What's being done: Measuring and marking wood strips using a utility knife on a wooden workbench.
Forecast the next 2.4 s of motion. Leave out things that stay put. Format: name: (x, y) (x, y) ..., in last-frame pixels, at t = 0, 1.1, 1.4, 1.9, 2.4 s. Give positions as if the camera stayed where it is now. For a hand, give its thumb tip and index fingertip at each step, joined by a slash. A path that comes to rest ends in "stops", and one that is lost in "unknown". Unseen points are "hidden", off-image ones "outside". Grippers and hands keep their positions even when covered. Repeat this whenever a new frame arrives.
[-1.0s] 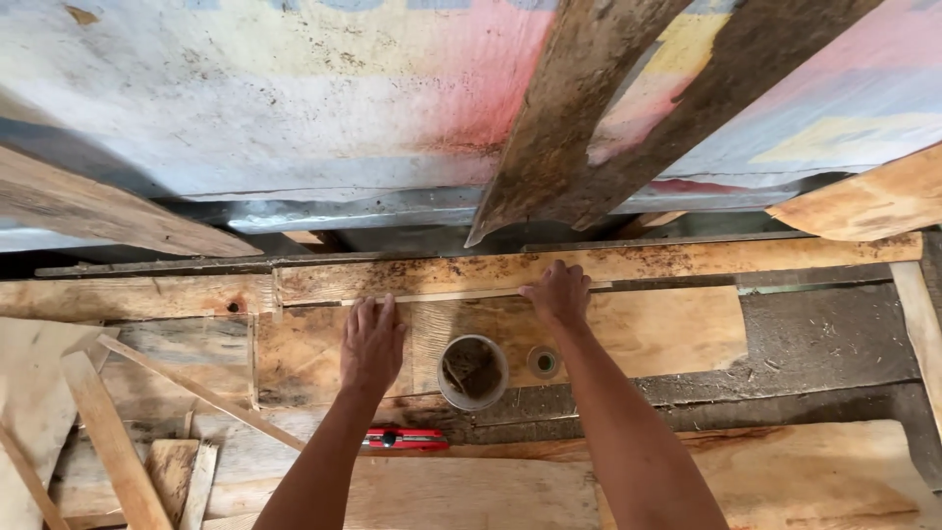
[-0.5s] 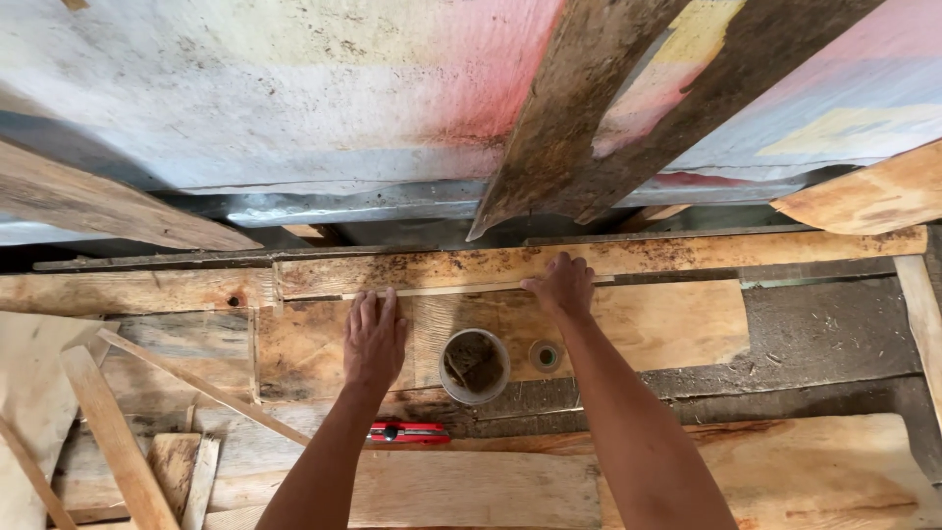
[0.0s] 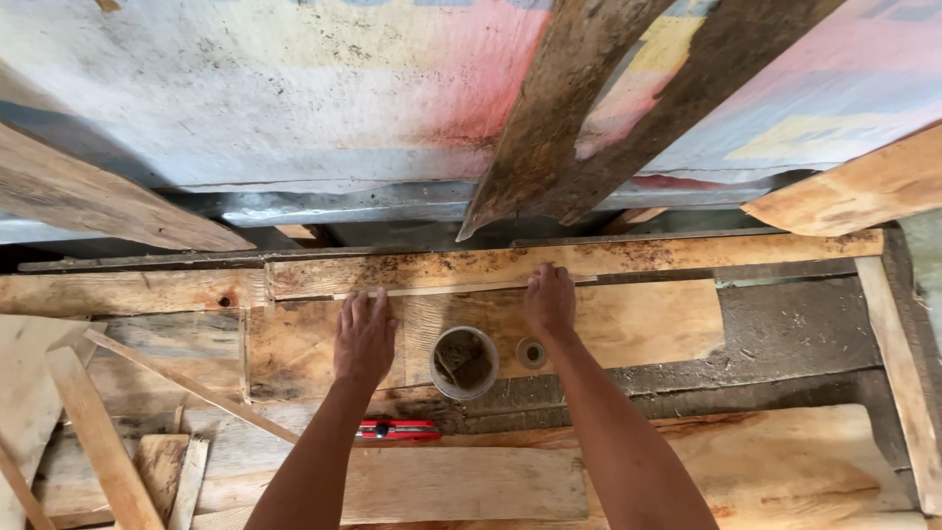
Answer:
wide tapered light-brown wood strip: (103, 439) (103, 439) (103, 439) (103, 439) outside
left hand: (394, 319)/(380, 288) (364, 389)/(344, 362) (331, 489)/(327, 475) outside outside
right hand: (530, 278)/(536, 270) (522, 346)/(533, 345) (463, 430)/(467, 427) (352, 521)/(349, 508) outside/(292, 521)

